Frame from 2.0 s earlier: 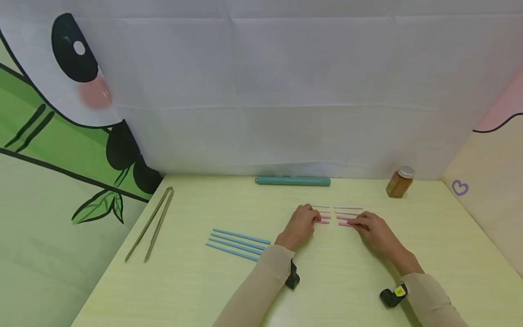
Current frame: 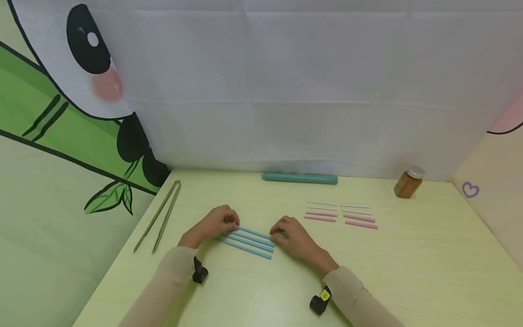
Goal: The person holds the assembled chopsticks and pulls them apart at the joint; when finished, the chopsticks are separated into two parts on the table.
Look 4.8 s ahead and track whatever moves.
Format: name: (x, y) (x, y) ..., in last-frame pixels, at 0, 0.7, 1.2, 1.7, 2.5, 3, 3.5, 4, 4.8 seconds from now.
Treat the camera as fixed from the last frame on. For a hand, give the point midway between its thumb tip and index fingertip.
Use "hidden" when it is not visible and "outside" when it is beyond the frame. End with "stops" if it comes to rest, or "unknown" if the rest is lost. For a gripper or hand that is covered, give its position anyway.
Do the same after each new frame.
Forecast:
blue chopstick half: (239, 228) (250, 221) (264, 220) (262, 216) (274, 212) (313, 223) (323, 229) stops
blue chopstick half: (261, 235) (274, 224) (286, 224) (297, 220) (349, 222) (367, 233) stops
left hand: (232, 226) (247, 222) (265, 222) (258, 214) (273, 212) (303, 221) (314, 226) stops
right hand: (263, 235) (265, 225) (274, 225) (287, 220) (333, 221) (355, 231) stops

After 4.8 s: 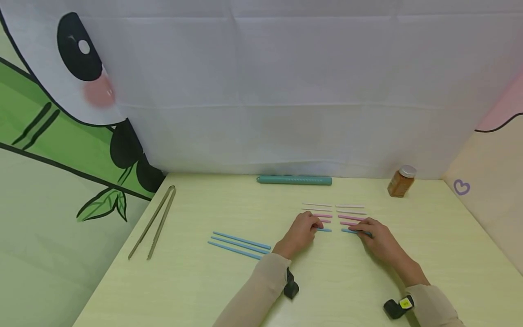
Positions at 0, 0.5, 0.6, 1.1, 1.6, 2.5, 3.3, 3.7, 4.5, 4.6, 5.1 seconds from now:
blue chopstick half: (319, 230) (328, 218) stops
blue chopstick half: (357, 233) (362, 220) stops
blue chopstick half: (227, 236) (227, 236) (227, 236) (227, 236) (227, 236) (239, 230) (260, 224) (265, 222) (257, 222) (238, 216) (244, 208)
blue chopstick half: (256, 244) (256, 244) (256, 244) (256, 244) (256, 244) (261, 237) (281, 227) (285, 227) (286, 226) (300, 222) (325, 216)
left hand: (312, 228) (313, 224) (312, 221) (271, 211) (232, 217) (230, 231) (257, 227) (263, 226) (249, 222) (236, 218) (240, 212)
right hand: (346, 231) (344, 229) (341, 227) (318, 223) (286, 229) (262, 239) (269, 229) (273, 228) (279, 227) (289, 225) (311, 220)

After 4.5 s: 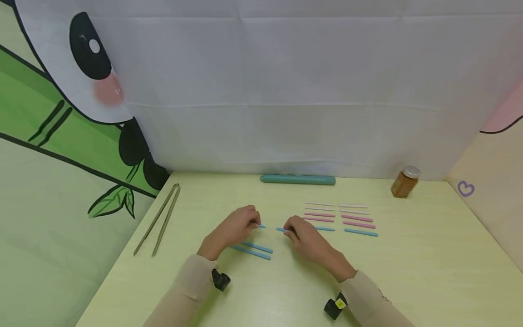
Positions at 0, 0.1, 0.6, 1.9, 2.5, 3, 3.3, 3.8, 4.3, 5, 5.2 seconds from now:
blue chopstick half: (257, 226) (238, 219) (245, 211) (323, 229) (327, 231) stops
blue chopstick half: (287, 231) (301, 227) (328, 221) (366, 234) (366, 233) (367, 233) (367, 233) (368, 233) (372, 235) stops
left hand: (250, 224) (237, 220) (242, 214) (313, 229) (317, 230) (317, 230) (317, 230) (317, 231) (316, 222) (248, 215) (233, 225)
right hand: (280, 231) (290, 229) (313, 225) (353, 235) (351, 234) (352, 235) (351, 235) (352, 234) (348, 228) (294, 233) (278, 239)

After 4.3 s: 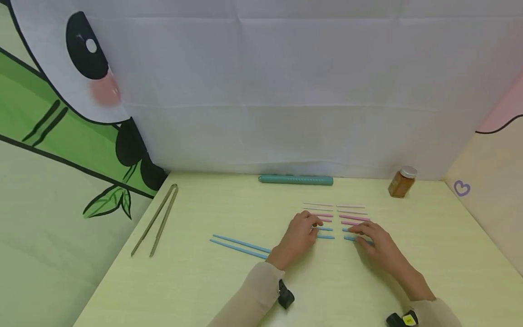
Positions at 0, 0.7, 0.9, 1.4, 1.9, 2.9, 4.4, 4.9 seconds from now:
blue chopstick half: (228, 240) (228, 240) (228, 240) (232, 241) (232, 240) (261, 234) (222, 219) (255, 227)
blue chopstick half: (257, 248) (257, 248) (257, 248) (257, 249) (256, 248) (284, 237) (332, 230) (356, 237)
left hand: (311, 226) (243, 218) (228, 228) (224, 239) (224, 238) (261, 236) (221, 219) (253, 229)
right hand: (344, 234) (289, 237) (272, 242) (256, 251) (257, 249) (271, 237) (319, 229) (346, 238)

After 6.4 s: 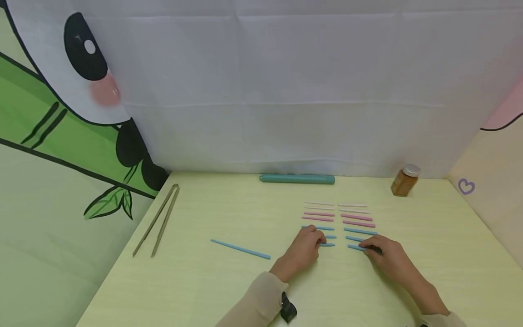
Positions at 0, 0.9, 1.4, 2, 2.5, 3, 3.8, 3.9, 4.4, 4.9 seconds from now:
blue chopstick half: (226, 244) (226, 244) (226, 244) (226, 244) (226, 253) (231, 256) (268, 247) (270, 247) (274, 248) (279, 248)
blue chopstick half: (256, 253) (256, 253) (256, 253) (256, 253) (259, 256) (263, 254) (293, 245) (294, 245) (297, 246) (303, 247)
left hand: (315, 243) (315, 242) (282, 227) (221, 236) (223, 248) (227, 248) (269, 244) (271, 244) (272, 244) (277, 244)
right hand: (354, 248) (354, 249) (338, 240) (280, 247) (257, 257) (260, 254) (280, 245) (282, 246) (285, 246) (293, 246)

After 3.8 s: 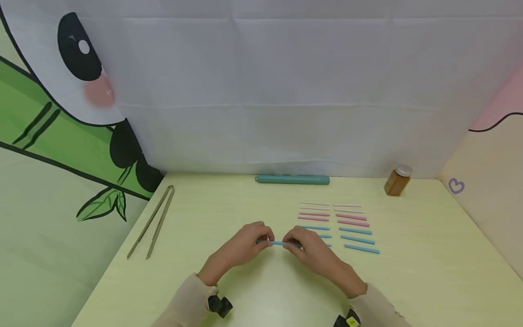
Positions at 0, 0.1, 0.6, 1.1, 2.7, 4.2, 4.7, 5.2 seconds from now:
blue chopstick half: (266, 242) (267, 242) (270, 243) (275, 242) (230, 227) (319, 255) stops
blue chopstick half: (289, 244) (290, 245) (293, 245) (299, 245) hidden (361, 259) stops
left hand: (265, 244) (267, 244) (269, 244) (274, 243) (229, 228) (310, 253) (310, 253) (304, 247)
right hand: (276, 245) (278, 245) (281, 246) (289, 246) unknown

